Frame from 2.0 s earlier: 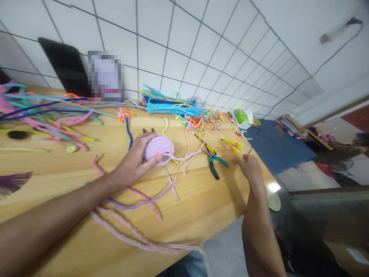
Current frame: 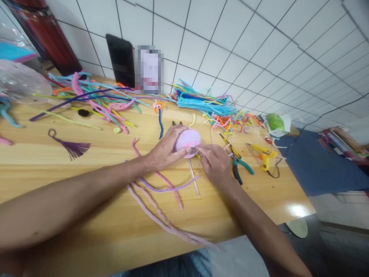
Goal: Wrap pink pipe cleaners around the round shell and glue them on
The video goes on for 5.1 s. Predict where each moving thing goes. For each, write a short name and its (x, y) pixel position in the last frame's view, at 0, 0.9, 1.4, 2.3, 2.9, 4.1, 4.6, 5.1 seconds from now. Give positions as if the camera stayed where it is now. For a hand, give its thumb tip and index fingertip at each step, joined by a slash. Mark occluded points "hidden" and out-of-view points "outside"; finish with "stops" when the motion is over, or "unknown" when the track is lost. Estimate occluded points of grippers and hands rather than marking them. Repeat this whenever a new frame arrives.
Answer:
light pink pipe cleaner: (198, 151) (199, 149) (199, 148) (199, 148) (217, 138) (219, 136) stops

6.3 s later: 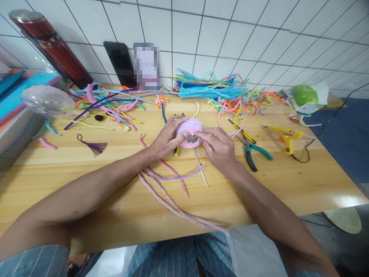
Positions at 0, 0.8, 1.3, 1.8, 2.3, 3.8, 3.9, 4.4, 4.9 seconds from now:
light pink pipe cleaner: (219, 119) (219, 119) (218, 118) (216, 129) (216, 129) (216, 126) stops
right hand: (203, 137)/(193, 135) (204, 137)/(193, 135) (199, 139)/(195, 130) (192, 151)/(185, 145) (191, 150)/(184, 144) (192, 144)/(204, 131) stops

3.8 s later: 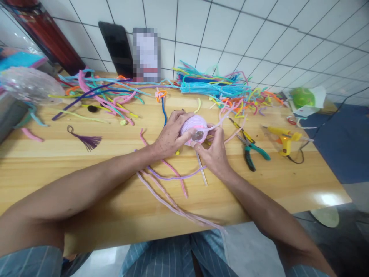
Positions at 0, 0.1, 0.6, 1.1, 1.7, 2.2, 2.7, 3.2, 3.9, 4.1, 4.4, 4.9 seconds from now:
right hand: (193, 142)/(206, 129) (193, 142)/(205, 129) (193, 142)/(205, 130) (192, 141)/(205, 128) (192, 141)/(205, 129) (192, 140)/(205, 128) (192, 140)/(205, 129) (191, 139)/(205, 128) (209, 134)/(208, 132) (210, 133)/(207, 134) (210, 135)/(205, 136) (209, 136)/(203, 136)

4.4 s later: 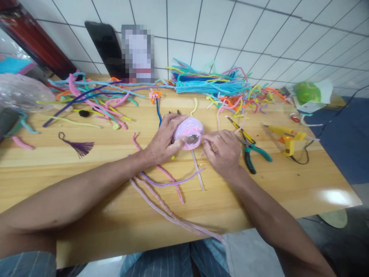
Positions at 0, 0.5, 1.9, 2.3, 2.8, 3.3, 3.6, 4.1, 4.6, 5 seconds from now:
left hand: (186, 139)/(189, 117) (186, 139)/(189, 117) (191, 143)/(189, 122) (193, 137)/(191, 121) (193, 137)/(190, 123) (189, 135)/(185, 123) (190, 137)/(187, 124) (189, 138)/(185, 124) (189, 140)/(185, 124) (188, 141)/(189, 124)

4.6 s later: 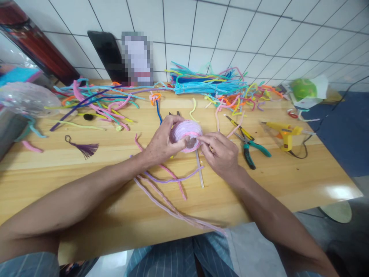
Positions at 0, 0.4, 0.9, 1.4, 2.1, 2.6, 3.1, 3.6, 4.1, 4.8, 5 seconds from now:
yellow hot glue gun: (285, 131) (285, 131) (285, 131) (285, 131) (286, 131) (294, 125) (235, 141) (229, 147) (230, 148) (228, 149) (227, 149)
right hand: (204, 141)/(195, 139) (204, 141)/(194, 140) (204, 139)/(195, 138) (201, 137)/(195, 135) (289, 131)/(301, 139) (278, 134)/(280, 134) (223, 151)/(224, 147) (219, 154)/(219, 153) (218, 155)/(216, 154) (216, 156)/(216, 155) (215, 156)/(215, 156)

